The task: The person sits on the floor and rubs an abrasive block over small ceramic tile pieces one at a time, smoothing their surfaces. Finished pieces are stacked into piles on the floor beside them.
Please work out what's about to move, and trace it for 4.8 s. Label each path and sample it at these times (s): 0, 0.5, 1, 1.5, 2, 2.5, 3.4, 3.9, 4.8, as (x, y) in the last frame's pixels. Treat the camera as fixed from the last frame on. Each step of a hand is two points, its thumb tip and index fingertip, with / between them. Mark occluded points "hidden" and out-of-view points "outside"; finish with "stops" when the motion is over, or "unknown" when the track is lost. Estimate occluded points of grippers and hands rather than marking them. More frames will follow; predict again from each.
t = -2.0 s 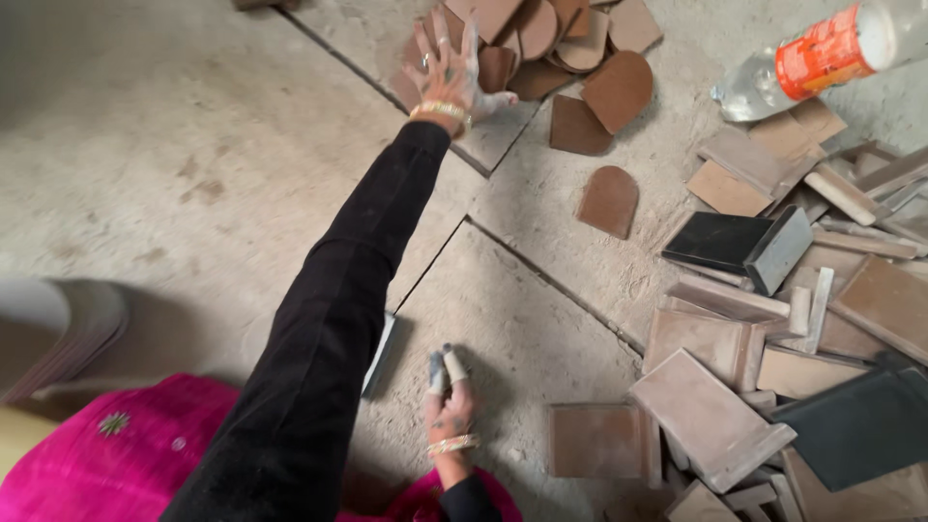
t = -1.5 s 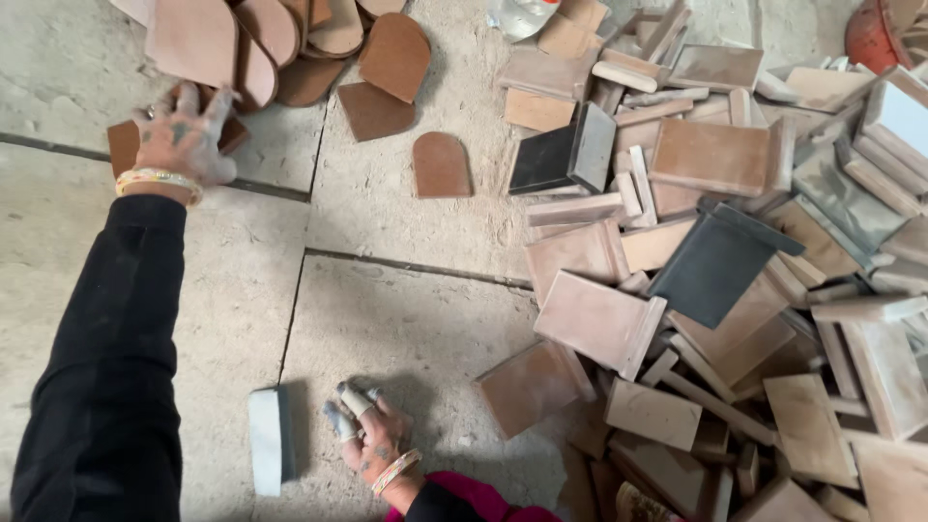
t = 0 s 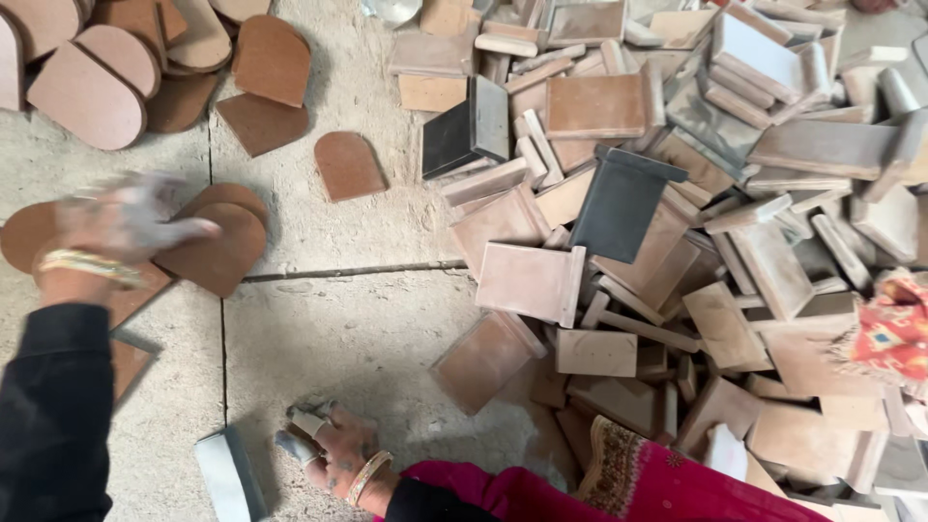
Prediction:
brown arched tile: (213, 249) (193, 348) stops
left hand: (222, 229)/(184, 167) (193, 370)/(130, 339) (141, 346)/(75, 346) (146, 354)/(79, 355) (76, 387)/(45, 371) (116, 379)/(82, 376) (91, 393)/outside (100, 390)/outside (94, 389)/(2, 405)
right hand: (294, 443)/(291, 415) (333, 404)/(325, 385) (265, 105)/(274, 61) (240, 62)/(225, 21) (316, 151)/(301, 129) outside (135, 89)/(119, 60) (189, 134)/(212, 93) (247, 144)/(244, 114)

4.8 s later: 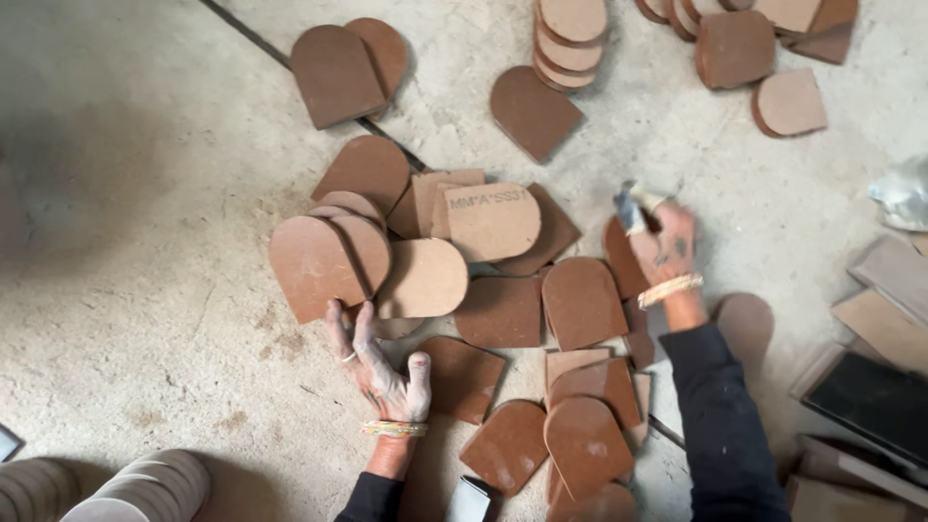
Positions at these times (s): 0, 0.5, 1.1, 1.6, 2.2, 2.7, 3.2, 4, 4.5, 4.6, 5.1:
brown arched tile: (587, 445) (587, 445) (587, 445) (587, 445) (587, 445) (587, 445) (587, 445) (592, 447) (597, 376) (595, 369) (594, 379)
small bunch of brown arched tiles: (735, 49) (735, 49) (735, 49) (735, 49) (735, 61) (794, 101) (787, 118) (684, 266) stops
tan arched tile: hidden hidden (474, 442) (474, 442) (474, 442) (474, 442) (474, 442) (483, 396) (503, 321) (503, 313) (507, 330)
left hand: (423, 350)/(365, 304) (435, 357)/(380, 307) (418, 342)/(369, 292) (425, 350)/(371, 301) (411, 362)/(360, 314) (422, 359)/(365, 317) (432, 343)/(382, 303) (499, 418)/(478, 325) (539, 329)/(504, 256) (527, 307)/(500, 247) (463, 423)/(445, 380)
right hand: (626, 209)/(645, 182) (563, 65)/(584, 31) (681, 288)/(721, 247) (722, 287)/(728, 249) (711, 84)/(765, 46) (802, 120)/(847, 107) (805, 129)/(823, 127) (528, 446)/(586, 407) (542, 394)/(584, 343) (548, 394)/(585, 342) (495, 471)/(505, 437)

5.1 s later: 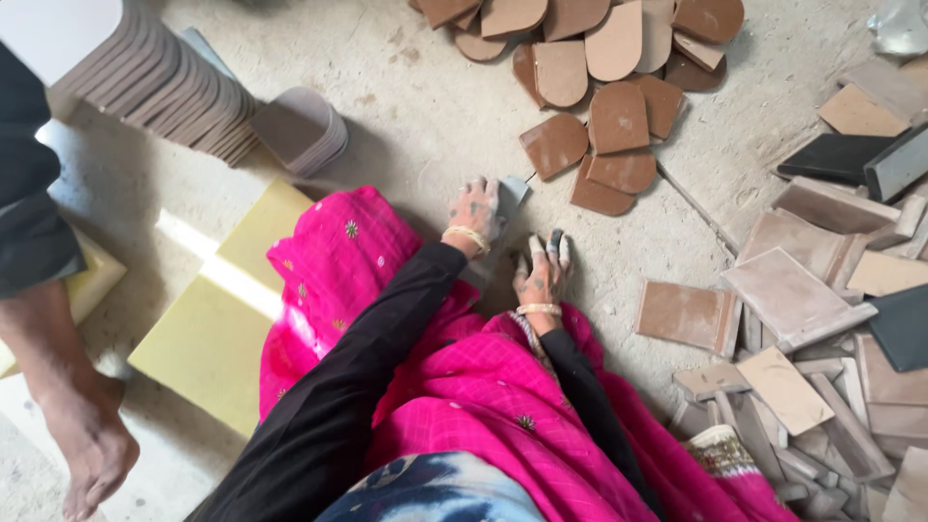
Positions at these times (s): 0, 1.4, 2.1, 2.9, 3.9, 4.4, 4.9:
grey abrasive block: (508, 200) (546, 287) (518, 271) (541, 265) (528, 220) (523, 204) (522, 187)
brown arched tile: (555, 145) (555, 145) (555, 145) (519, 174) (520, 186) stops
left hand: (504, 218)/(495, 180) (470, 341)/(469, 327) (525, 231)/(519, 225) (527, 205)/(504, 136) (505, 212)/(504, 176) (499, 224)/(512, 182) (501, 224)/(515, 181)
right hand: (523, 269)/(535, 243) (554, 262)/(550, 244) (533, 264)/(521, 247) (548, 268)/(544, 244) (550, 265)/(552, 234) (538, 247)/(537, 219) (531, 247)/(532, 213)

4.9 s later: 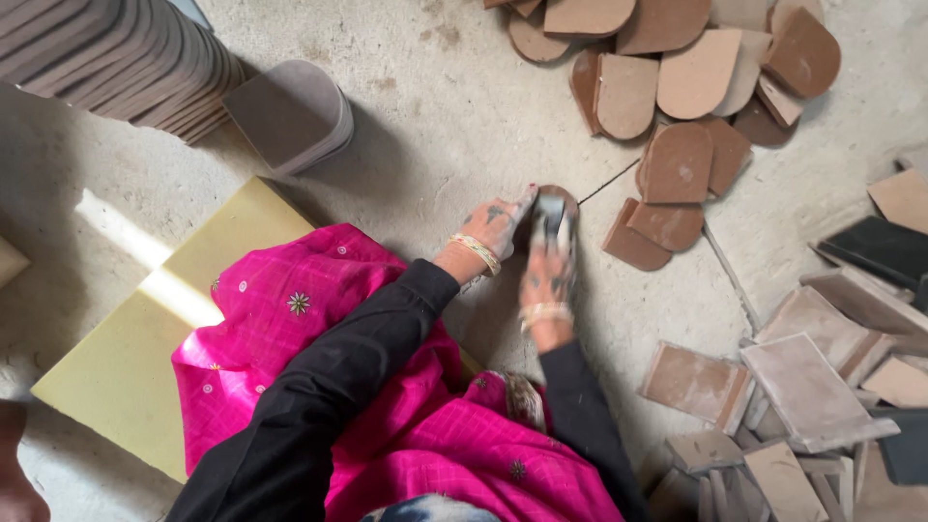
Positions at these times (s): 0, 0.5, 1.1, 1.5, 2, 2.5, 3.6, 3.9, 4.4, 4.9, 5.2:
grey abrasive block: (550, 218) (542, 199) (567, 218) (560, 207) (559, 204) (518, 213) (529, 199) (572, 217) (554, 192) (569, 201) (579, 187)
brown arched tile: (551, 212) (557, 183) (551, 213) (535, 214) (531, 216) (544, 211) (552, 198) (547, 211) stops
left hand: (503, 232)/(527, 188) (498, 231)/(507, 201) (517, 228)/(547, 168) (510, 223)/(530, 186) (505, 226)/(520, 196) (491, 229)/(495, 208) (502, 229)/(500, 215) (508, 233)/(500, 220) (503, 234)/(501, 229) (510, 240)/(507, 232) (511, 243)/(508, 234)
right hand: (533, 265)/(541, 230) (535, 256)/(534, 225) (556, 263)/(561, 227) (546, 258)/(548, 232) (543, 260)/(546, 231) (531, 249)/(527, 213) (541, 234)/(532, 203) (554, 248)/(563, 214) (559, 227)/(557, 206) (556, 255)/(561, 228) (553, 253)/(559, 232)

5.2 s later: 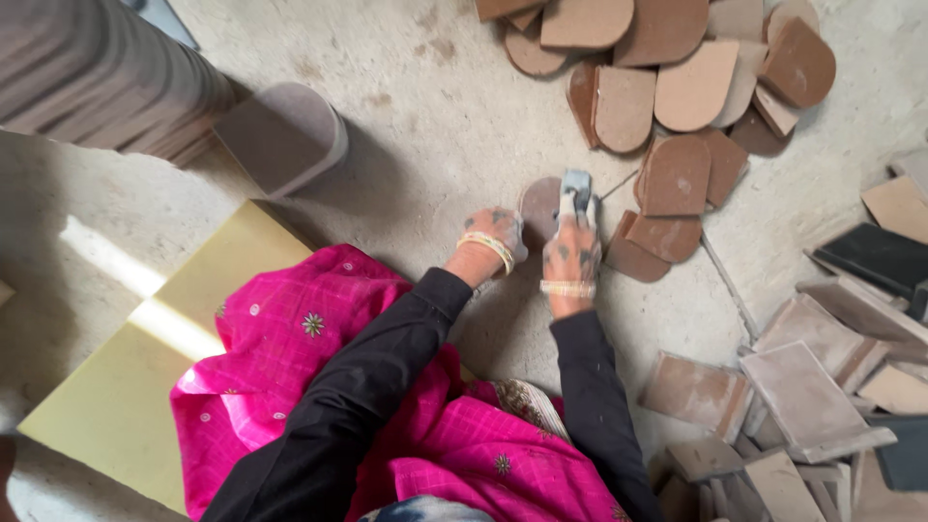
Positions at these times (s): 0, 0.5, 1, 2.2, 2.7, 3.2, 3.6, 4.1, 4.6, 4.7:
grey abrasive block: (576, 194) (531, 224) (507, 240) (510, 220) (530, 228) (533, 181) (514, 193) (512, 191) (534, 207) (535, 209)
brown arched tile: (544, 213) (551, 212) (535, 169) (502, 196) (520, 213) (510, 208) (539, 208) stops
left hand: (508, 250)/(504, 241) (490, 263)/(497, 252) (475, 199)/(506, 169) (459, 211)/(471, 163) (482, 224)/(490, 196) (483, 221)/(482, 200) (479, 218)/(485, 181) (480, 216)/(483, 192) (487, 213)/(490, 167) (491, 221)/(499, 166)
right hand: (550, 260)/(555, 239) (541, 262)/(537, 223) (505, 291)/(502, 273) (503, 266)/(507, 238) (518, 271)/(525, 240) (515, 255)/(520, 222) (515, 247)/(509, 209) (522, 243)/(513, 203) (532, 246)/(532, 212) (529, 256)/(531, 226)

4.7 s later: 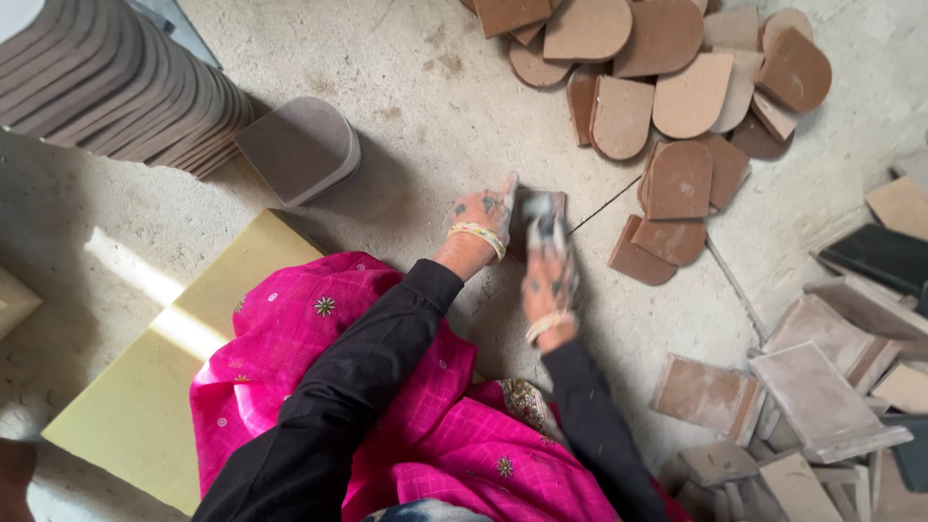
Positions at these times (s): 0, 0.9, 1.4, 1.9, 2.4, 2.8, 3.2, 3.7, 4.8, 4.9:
grey abrasive block: (539, 218) (512, 183) (480, 215) (500, 199) (509, 218) (541, 197) (527, 200) (529, 172) (542, 133) (514, 157)
brown arched tile: (538, 218) (484, 205) (504, 212) (541, 219) (541, 219) (533, 221) (511, 215) (563, 198) (530, 168) (530, 157)
left hand: (496, 231)/(503, 177) (455, 228)/(462, 179) (459, 203)/(458, 174) (495, 133)/(491, 116) (500, 135)/(496, 122) (534, 188)/(512, 197) (495, 149)/(551, 172) (527, 142)/(592, 153) (508, 128)/(562, 117) (494, 132)/(551, 110)
right hand: (535, 265)/(535, 235) (483, 252)/(486, 230) (492, 244)/(496, 206) (499, 262)/(495, 237) (512, 253)/(507, 216) (538, 235)/(545, 209) (523, 237)/(527, 214) (502, 211)/(530, 171) (491, 213)/(516, 158) (490, 215)/(512, 156)

